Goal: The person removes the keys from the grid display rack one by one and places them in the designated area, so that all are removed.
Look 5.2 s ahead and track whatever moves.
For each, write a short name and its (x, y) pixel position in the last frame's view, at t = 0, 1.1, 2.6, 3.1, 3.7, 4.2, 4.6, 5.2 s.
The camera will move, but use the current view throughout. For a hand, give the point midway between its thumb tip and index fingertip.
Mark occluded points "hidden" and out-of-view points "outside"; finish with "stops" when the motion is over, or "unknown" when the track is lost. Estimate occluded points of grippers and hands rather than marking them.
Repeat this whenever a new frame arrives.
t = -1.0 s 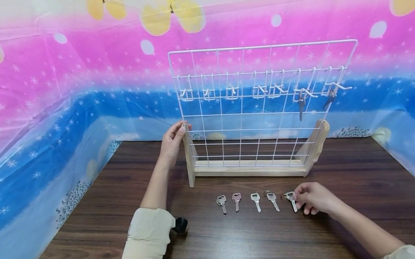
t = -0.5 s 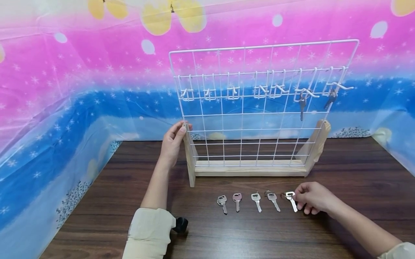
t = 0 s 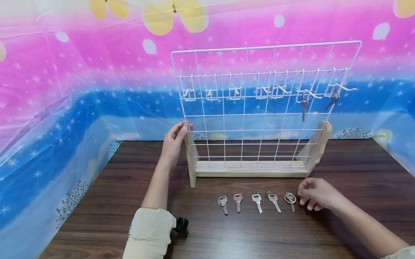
silver key with ring: (304, 108) (304, 108) (313, 113) (324, 114) (340, 112) (357, 125) (345, 145) (328, 174)
right hand: (290, 189) (304, 116) (306, 114) (316, 116) (332, 114) (349, 125) (337, 144) (320, 170)

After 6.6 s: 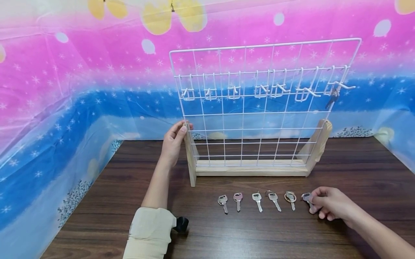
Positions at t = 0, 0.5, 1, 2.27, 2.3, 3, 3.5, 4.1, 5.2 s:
silver key with ring: (333, 98) (333, 98) (333, 98) (333, 98) (333, 98) (333, 96) (343, 101) (356, 101) (384, 130)
right hand: (301, 196) (300, 196) (301, 197) (328, 109) (327, 108) (327, 100) (339, 103) (355, 98) (380, 126)

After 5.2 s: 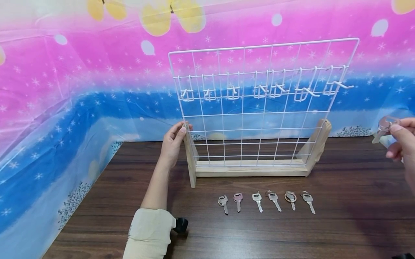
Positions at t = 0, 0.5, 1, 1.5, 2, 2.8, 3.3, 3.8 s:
silver key with ring: (383, 129) (372, 149) (357, 162) (343, 176) (336, 187) (325, 200) stops
right hand: (379, 125) (368, 145) (351, 159) (335, 170) (327, 180) (318, 195) stops

